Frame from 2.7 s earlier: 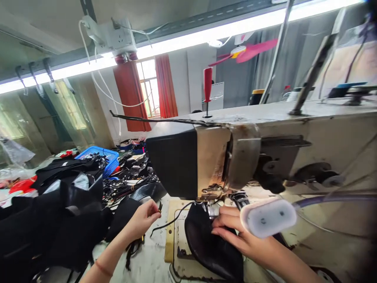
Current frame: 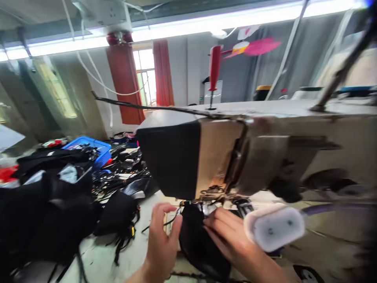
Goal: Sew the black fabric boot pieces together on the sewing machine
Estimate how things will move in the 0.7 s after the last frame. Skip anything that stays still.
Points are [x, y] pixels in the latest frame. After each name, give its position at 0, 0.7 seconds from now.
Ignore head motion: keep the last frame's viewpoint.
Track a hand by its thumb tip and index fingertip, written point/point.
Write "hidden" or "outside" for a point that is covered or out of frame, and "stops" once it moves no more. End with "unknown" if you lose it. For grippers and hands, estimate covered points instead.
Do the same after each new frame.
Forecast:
black fabric boot piece: [195, 236] [193, 247]
left hand: [179, 223]/[178, 218] [94, 280]/outside

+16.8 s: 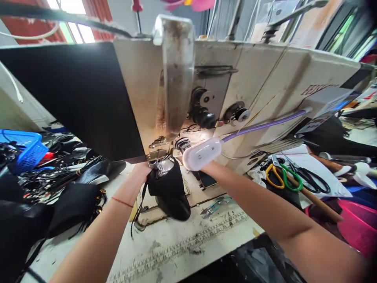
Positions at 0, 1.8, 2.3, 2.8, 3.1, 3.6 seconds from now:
black fabric boot piece: [169, 189] [169, 189] [169, 189] [169, 189] [180, 200] [159, 202]

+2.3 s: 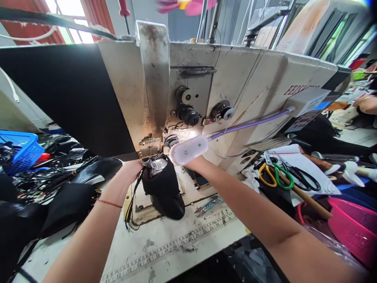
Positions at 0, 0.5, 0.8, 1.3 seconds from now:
black fabric boot piece: [163, 187] [163, 187] [173, 198] [153, 200]

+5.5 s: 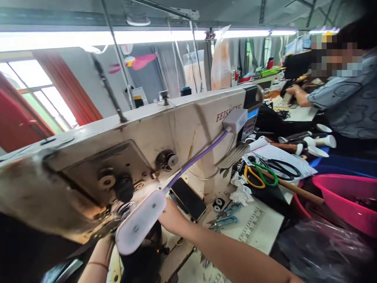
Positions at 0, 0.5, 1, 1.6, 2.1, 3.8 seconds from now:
black fabric boot piece: [143, 258] [143, 258] [143, 258] [137, 269] [137, 269] [139, 262]
right hand: [153, 208]/[145, 206] [156, 209]/[148, 216] [158, 211]/[151, 216] [143, 245]/[135, 240] [133, 238]/[134, 242] [145, 250]/[140, 233]

